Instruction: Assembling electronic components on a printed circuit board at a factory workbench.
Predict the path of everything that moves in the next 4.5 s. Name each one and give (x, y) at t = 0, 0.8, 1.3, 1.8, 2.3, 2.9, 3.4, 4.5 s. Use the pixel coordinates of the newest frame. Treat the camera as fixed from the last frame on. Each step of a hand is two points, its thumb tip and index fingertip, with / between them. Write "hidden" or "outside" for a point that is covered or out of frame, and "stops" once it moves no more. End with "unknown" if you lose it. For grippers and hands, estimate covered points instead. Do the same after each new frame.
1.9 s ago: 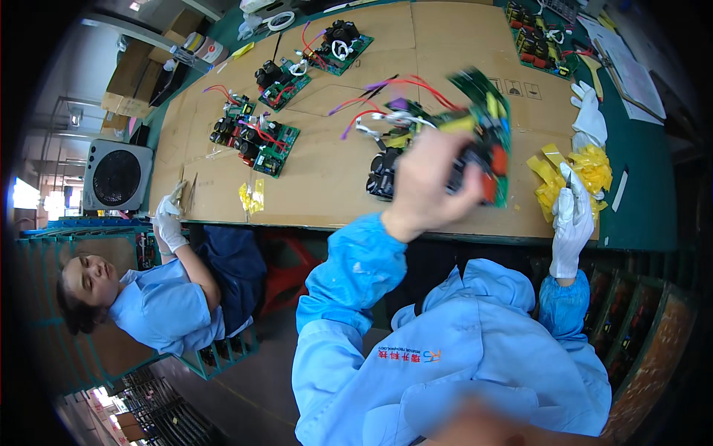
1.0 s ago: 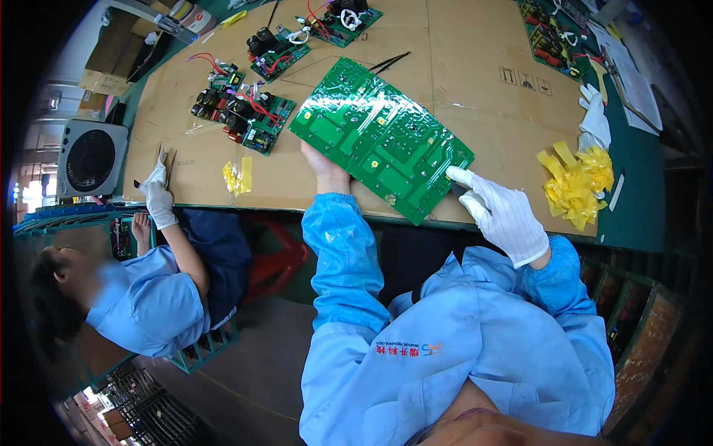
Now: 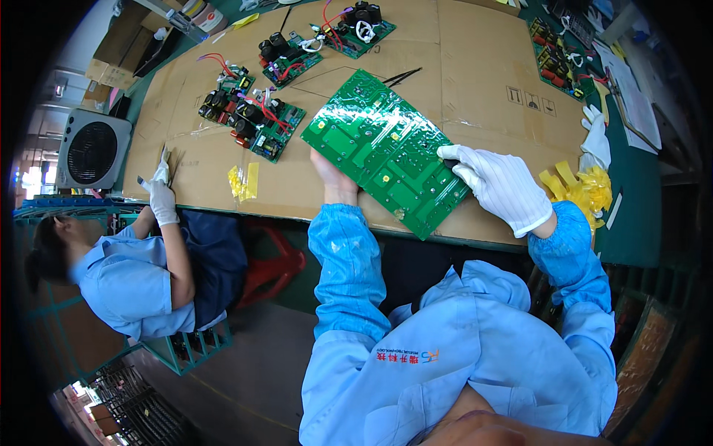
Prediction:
small black-handled blade: (450, 163) (455, 131) (406, 143) (401, 142) (394, 187) (394, 143) (330, 134) hidden
right hand: (459, 171)/(449, 153) (462, 139)/(445, 122) (417, 152)/(402, 133) (414, 147)/(400, 131) (405, 194)/(391, 179) (405, 152)/(389, 140) (342, 138)/(327, 127) (561, 195)/(564, 164)

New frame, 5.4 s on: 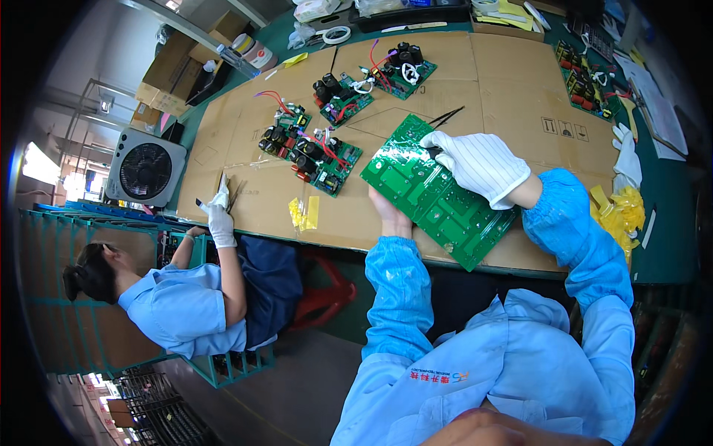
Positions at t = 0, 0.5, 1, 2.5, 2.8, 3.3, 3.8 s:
green circuit board with capacitors and wires: (409, 167) (410, 164) (409, 166) (462, 196) (461, 194) (479, 163) (451, 127)
green circuit board with capacitors and wires: (468, 220) (467, 215) (469, 215) (524, 207) (524, 202) (534, 177) (518, 125)
small black-handled blade: (432, 152) (432, 147) (572, 170) (526, 226) (509, 208) (517, 142) (518, 80)
left hand: (367, 171)/(388, 156) (366, 170)/(388, 153) (367, 172)/(388, 154) (482, 245)/(484, 209) (479, 229)/(480, 207) (481, 154)/(475, 151) (448, 94)/(439, 108)
right hand: (442, 156)/(432, 143) (440, 151)/(430, 140) (577, 180)/(571, 159) (524, 252)/(518, 224) (507, 243)/(510, 218) (505, 166)/(521, 161) (506, 92)/(510, 101)

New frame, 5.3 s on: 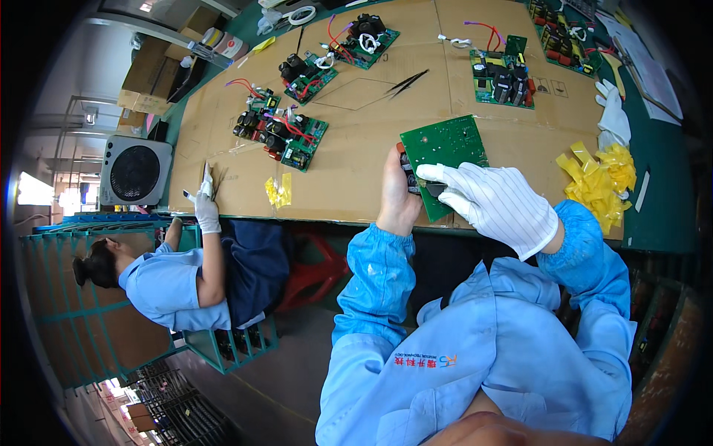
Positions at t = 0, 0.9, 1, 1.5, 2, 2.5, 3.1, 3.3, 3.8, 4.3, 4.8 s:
green circuit board with capacitors and wires: (443, 159) (449, 159) (450, 159) (453, 139) (460, 159) (467, 158) (468, 161) (467, 163) (485, 162) (460, 180) (439, 182)
small black-handled blade: (436, 185) (441, 187) hidden hidden hidden hidden hidden hidden hidden (518, 172) (451, 239)
left hand: (396, 140)/(420, 137) (402, 142)/(424, 139) (403, 142)/(425, 139) (405, 130)/(426, 122) (409, 140)/(431, 136) (421, 142)/(442, 140) (421, 145)/(441, 143) (418, 147)/(440, 146) (465, 190)/(476, 168) (435, 215)/(458, 194) (395, 158)/(392, 132)
right hand: (447, 198)/(431, 171) (452, 202)/(438, 176) (452, 201)/(437, 178) (468, 176)/(453, 150) (553, 134)/(546, 114) (491, 209)/(481, 178) (508, 170)/(494, 147) (579, 167)/(577, 141) (595, 191)/(611, 164) (508, 184)/(515, 160) (456, 252)/(450, 230)

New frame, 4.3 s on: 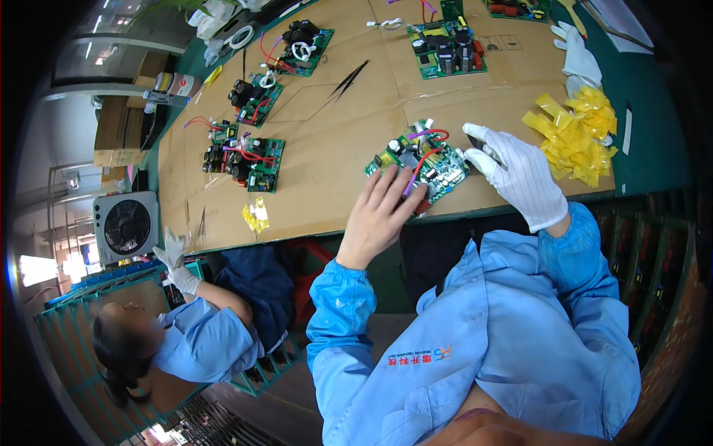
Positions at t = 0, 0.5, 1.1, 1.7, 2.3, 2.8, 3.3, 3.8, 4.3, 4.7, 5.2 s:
green circuit board with capacitors and wires: (421, 167) (399, 175) (388, 173) (394, 180) (397, 177) (397, 179) (397, 177) (397, 177) (409, 175) (403, 162) (417, 177)
small black-handled blade: (479, 145) (424, 230) (400, 189) (467, 134) (447, 195) (448, 203) (448, 203) hidden hidden hidden hidden
strip of yellow tape: hidden (422, 187) (418, 191) (415, 194) (415, 194) (415, 194) (414, 196) (414, 197) (419, 146) (554, 130) hidden
left hand: (406, 207)/(422, 182) (352, 160)/(342, 136) (379, 221)/(384, 207) (419, 254)/(432, 241) (422, 218)/(423, 193) (420, 225)/(430, 204) (423, 227)/(431, 205) (425, 225)/(431, 205) (443, 222)/(442, 198) (438, 205)/(438, 171) (418, 155)/(409, 143)
right hand: (471, 160)/(473, 132) (433, 241)/(422, 220) (414, 201)/(405, 176) (459, 163)/(447, 143) (460, 202)/(449, 182) (466, 207)/(445, 187) (460, 205)/(441, 189) (465, 196)/(436, 185) (489, 164)/(462, 148) (564, 161)/(560, 131) (468, 183)/(449, 171)

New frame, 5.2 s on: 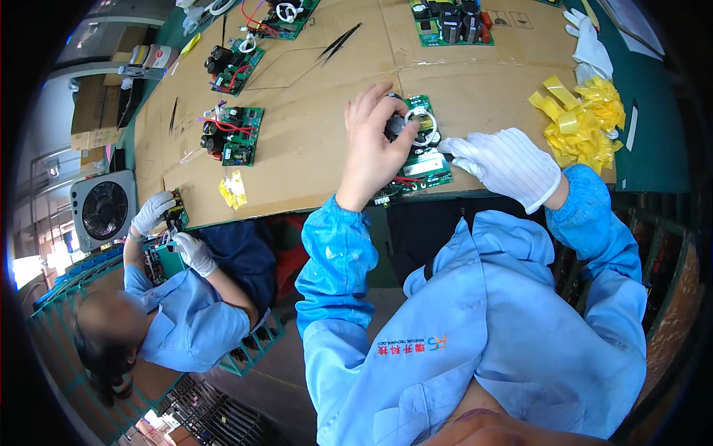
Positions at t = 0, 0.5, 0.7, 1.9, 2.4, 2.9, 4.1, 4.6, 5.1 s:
green circuit board with capacitors and wires: (412, 151) (412, 151) (411, 150) (413, 151) (413, 153) (412, 152) (404, 140) (398, 136) (411, 146)
small black-handled blade: hidden hidden hidden (442, 134) (444, 136) hidden (500, 121) (499, 134) (499, 133)
left hand: (415, 127)/(405, 113) (413, 127)/(406, 111) (412, 126)/(405, 110) (416, 124)/(409, 97) (422, 117)/(404, 95) (408, 102)/(400, 85) (436, 191)/(437, 153) (442, 179)/(441, 121) (412, 154)/(416, 100)
right hand: (468, 161)/(448, 146) (474, 161)/(443, 149) (468, 156)/(440, 145) (457, 138)/(459, 127) (456, 142)/(453, 120) (467, 132)/(429, 122) (503, 131)/(503, 88) (501, 143)/(499, 109) (502, 143)/(500, 111)

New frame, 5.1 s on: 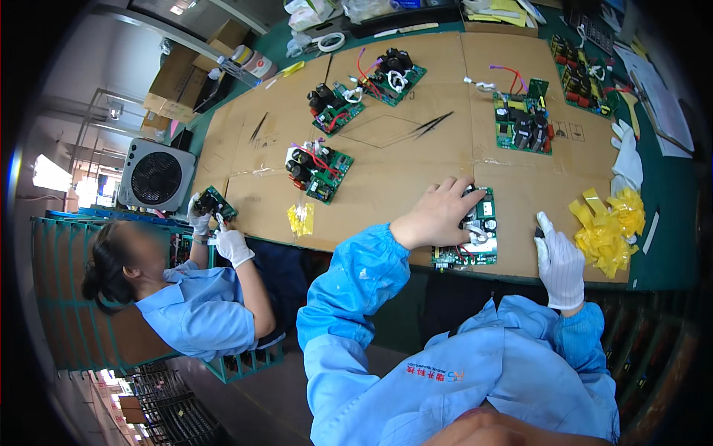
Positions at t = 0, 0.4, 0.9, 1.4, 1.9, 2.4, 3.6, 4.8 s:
green circuit board with capacitors and wires: (468, 229) (463, 228) (315, 72) (294, 96) stops
green circuit board with capacitors and wires: (522, 123) (522, 123) (522, 123) (522, 123) (522, 123) (512, 165) (466, 216) (465, 219)
small black-handled blade: (539, 232) (539, 232) (538, 237) (544, 258) (533, 238) (553, 236) (495, 202) (503, 248)
left hand: (467, 236)/(481, 192) (458, 224)/(477, 193) (303, 76)/(296, 73) (264, 102)/(262, 108) (499, 97)/(497, 85) (506, 206)/(517, 189) (480, 261)/(483, 237) (480, 263)/(484, 250)
right hand: (540, 240)/(543, 214) (540, 241)/(544, 215) (539, 246)/(543, 221) (539, 265)/(546, 240) (530, 247)/(540, 222) (548, 244)/(561, 218) (498, 220)/(498, 204) (511, 260)/(505, 240)

